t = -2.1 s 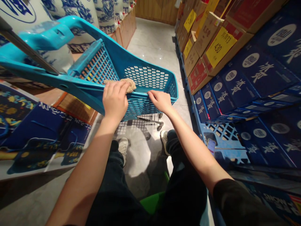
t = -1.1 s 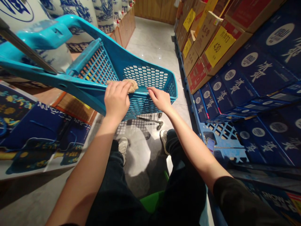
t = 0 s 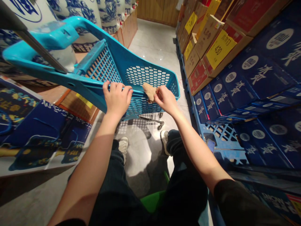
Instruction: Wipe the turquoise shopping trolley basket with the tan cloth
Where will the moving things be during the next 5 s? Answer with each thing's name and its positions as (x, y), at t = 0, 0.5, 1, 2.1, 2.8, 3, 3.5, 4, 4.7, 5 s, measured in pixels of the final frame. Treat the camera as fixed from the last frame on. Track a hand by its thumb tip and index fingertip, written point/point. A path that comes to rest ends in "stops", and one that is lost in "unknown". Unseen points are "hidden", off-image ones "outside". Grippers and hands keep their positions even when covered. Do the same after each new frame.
tan cloth: (150, 92) (147, 91) (145, 92) (153, 93) (162, 94) (159, 95) (149, 102) (149, 103) (146, 105) (145, 107)
left hand: (131, 90)/(133, 91) (132, 91)/(132, 91) (131, 91)/(133, 90) (131, 92)/(132, 92) (133, 94)/(134, 93) (132, 94)/(132, 94) (123, 89)/(125, 87) (134, 93)/(135, 87) (137, 95)/(142, 92) (136, 95)/(142, 95)
right hand: (155, 95)/(153, 94) (150, 94)/(148, 92) (149, 97)/(146, 90) (158, 97)/(154, 94) (165, 95)/(163, 98) (163, 98)/(161, 99) (153, 107)/(151, 106) (155, 110)/(150, 105) (151, 109)/(146, 107) (151, 113)/(144, 106)

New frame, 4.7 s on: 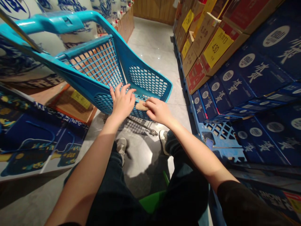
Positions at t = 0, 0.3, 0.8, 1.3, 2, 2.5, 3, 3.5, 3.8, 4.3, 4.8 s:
turquoise shopping trolley: (115, 73) (115, 73) (117, 72) (128, 73) (139, 73) (141, 72) stops
tan cloth: (142, 106) (142, 108) (148, 108) (138, 114) (143, 108) (146, 106) (146, 107) (151, 106) (149, 107) (149, 109) (147, 110)
left hand: (133, 95)/(138, 93) (132, 96)/(138, 95) (128, 95)/(136, 95) (121, 93)/(127, 90) (139, 105)/(142, 104) (136, 102)/(140, 102) (136, 103)/(140, 103) (136, 103)/(139, 104) (135, 103)/(139, 103) (132, 103)/(138, 103) (129, 105)/(137, 104)
right hand: (148, 110)/(143, 108) (148, 114)/(140, 107) (151, 112)/(146, 107) (144, 119)/(137, 114) (148, 115)/(144, 109) (150, 109)/(148, 108) (150, 110)/(147, 107) (155, 107)/(154, 109) (153, 109)/(153, 110) (154, 112)/(150, 110) (152, 113)/(148, 111)

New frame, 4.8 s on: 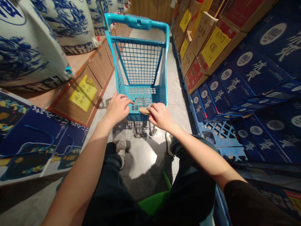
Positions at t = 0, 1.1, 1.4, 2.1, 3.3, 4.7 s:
tan cloth: (145, 110) (148, 112) (145, 113) (151, 108) (143, 110) (144, 110)
left hand: (127, 106)/(135, 105) (136, 109)/(141, 107) (134, 110)/(140, 111) (133, 112)/(137, 115) (133, 111)/(138, 112) (134, 110)/(138, 111)
right hand: (150, 114)/(147, 112) (153, 112)/(149, 110) (150, 116)/(146, 113) (156, 107)/(151, 105) (147, 117)/(140, 113) (148, 114)/(145, 112)

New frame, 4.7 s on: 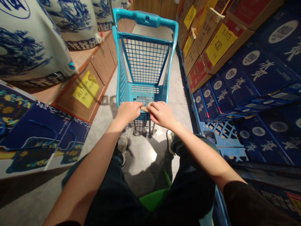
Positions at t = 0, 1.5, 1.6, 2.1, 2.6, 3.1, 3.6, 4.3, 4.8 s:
tan cloth: (146, 108) (157, 99) (152, 103) (153, 101) (153, 99) (154, 101) (157, 101) (152, 103) (149, 102)
left hand: (137, 107)/(140, 109) (146, 106)/(143, 109) stops
right hand: (150, 112)/(147, 110) (160, 102)/(157, 100) (156, 105)/(153, 103) (153, 106)/(150, 104) (153, 107)/(149, 105) (155, 106)/(151, 105) (158, 104)/(154, 104) (156, 106)/(152, 104) (154, 110)/(147, 105)

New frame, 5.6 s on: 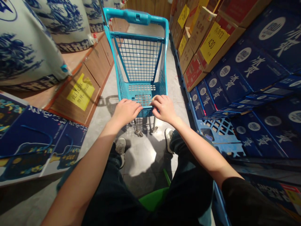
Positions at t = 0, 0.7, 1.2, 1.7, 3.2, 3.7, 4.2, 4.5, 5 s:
right hand: (155, 108)/(150, 107) (151, 109)/(146, 107) (152, 108)/(147, 107) (148, 111)/(141, 105) (153, 111)/(144, 106) (154, 110)/(146, 105) (154, 110)/(145, 106) (158, 106)/(150, 103) (155, 110)/(145, 106)

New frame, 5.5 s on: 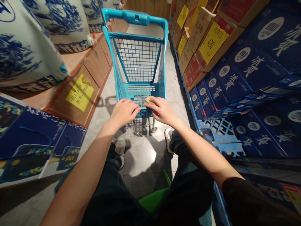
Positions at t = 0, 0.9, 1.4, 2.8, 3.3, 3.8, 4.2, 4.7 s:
right hand: (154, 111)/(144, 106) (152, 112)/(141, 106) (153, 110)/(146, 107) (151, 107)/(147, 107) (153, 100)/(152, 103) stops

